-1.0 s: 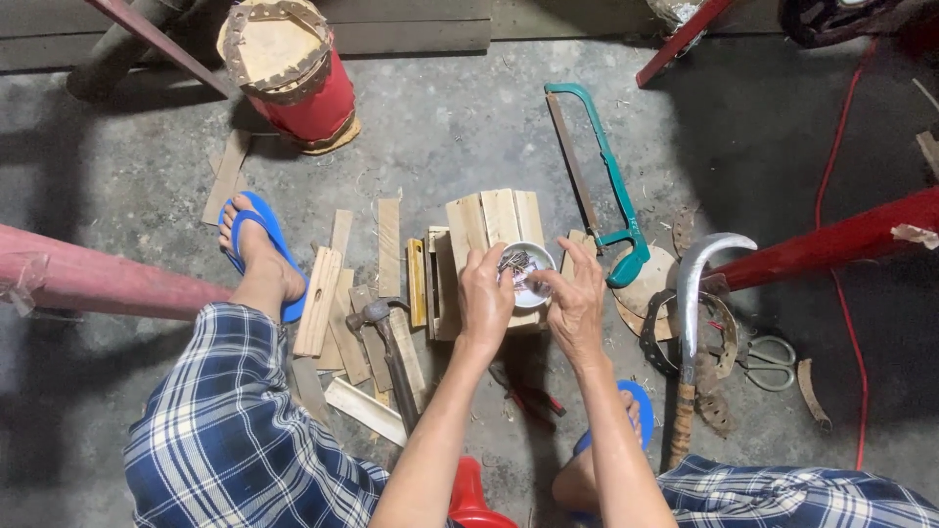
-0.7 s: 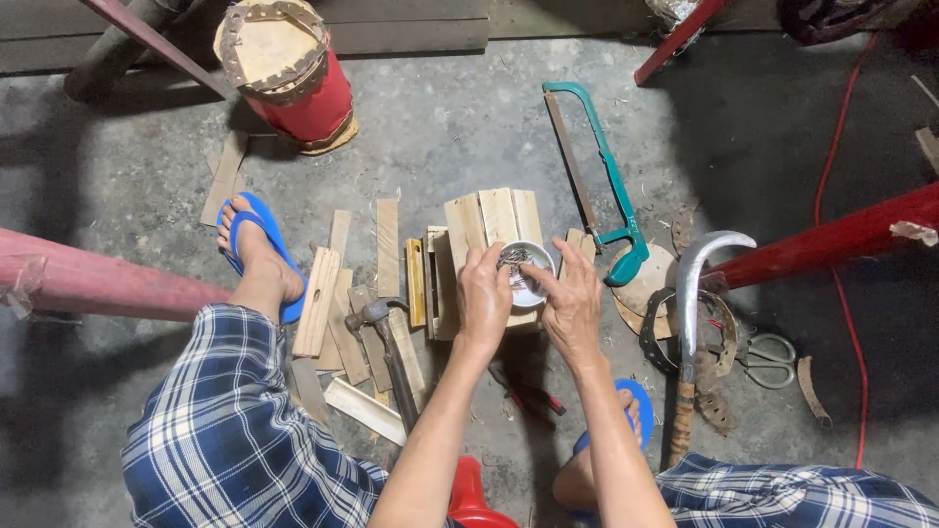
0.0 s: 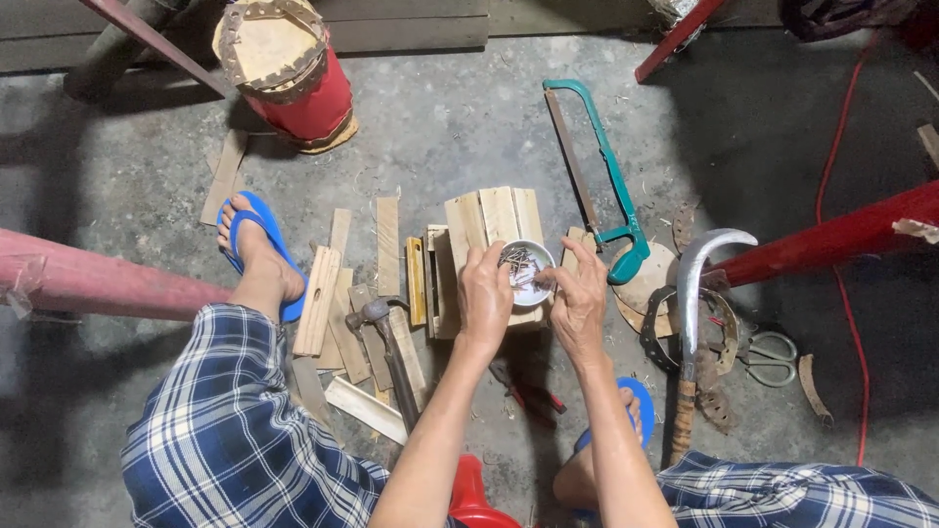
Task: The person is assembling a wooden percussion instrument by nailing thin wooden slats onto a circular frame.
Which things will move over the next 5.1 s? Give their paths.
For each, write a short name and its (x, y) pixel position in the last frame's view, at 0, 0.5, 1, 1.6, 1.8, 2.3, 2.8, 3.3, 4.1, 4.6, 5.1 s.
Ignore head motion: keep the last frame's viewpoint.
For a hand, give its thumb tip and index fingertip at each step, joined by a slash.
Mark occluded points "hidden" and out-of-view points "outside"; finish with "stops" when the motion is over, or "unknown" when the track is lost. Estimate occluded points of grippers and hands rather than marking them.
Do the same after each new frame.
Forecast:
small white bowl of nails: (525, 273) (525, 273) (524, 274) (520, 278) (520, 278) (527, 277) (542, 279) (623, 325) (613, 337) stops
left hand: (508, 266)/(506, 244) (508, 266)/(506, 244) (511, 269)/(508, 245) (511, 269)/(511, 247) (511, 270)/(511, 247) (510, 267)/(508, 242) (534, 270)/(509, 241) (514, 271)/(508, 249) (496, 266)/(497, 251) (476, 250)/(481, 234) (416, 294)/(415, 295)
right hand: (568, 277)/(535, 278) (561, 278)/(536, 271) (527, 277)/(528, 275) (527, 266)/(534, 270) (532, 270)/(536, 271) (573, 274)/(562, 264) (563, 278)/(561, 295) (623, 343)/(622, 346) (646, 336)/(643, 331) (530, 285)/(550, 264) (540, 278)/(556, 269)

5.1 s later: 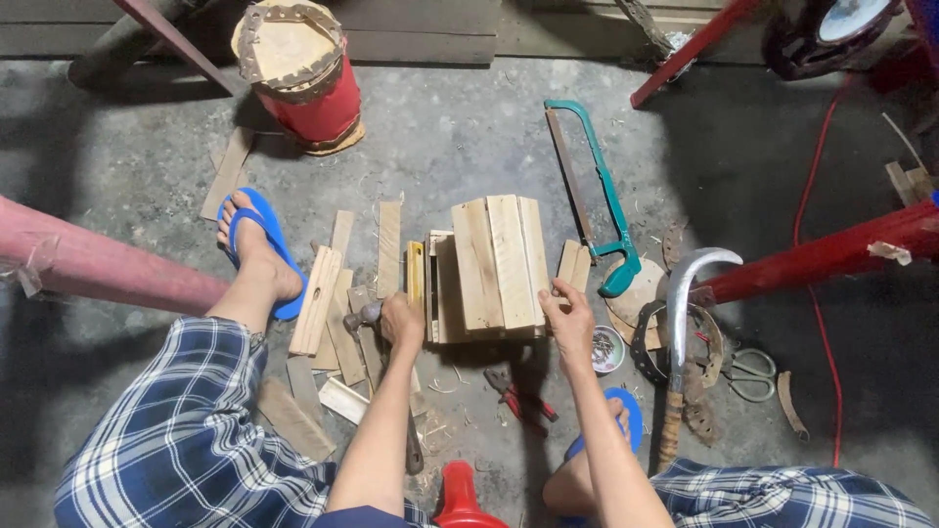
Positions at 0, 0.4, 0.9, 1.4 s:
yellow wooden strip: (415, 276) (441, 271) hidden hidden
left hand: (411, 302)/(410, 303) (446, 298)/(446, 281) (440, 290)/(431, 294) (435, 287)/(436, 290)
right hand: (537, 289)/(552, 282) (535, 288)/(550, 281) (531, 289)/(549, 280) (564, 292)/(560, 279)

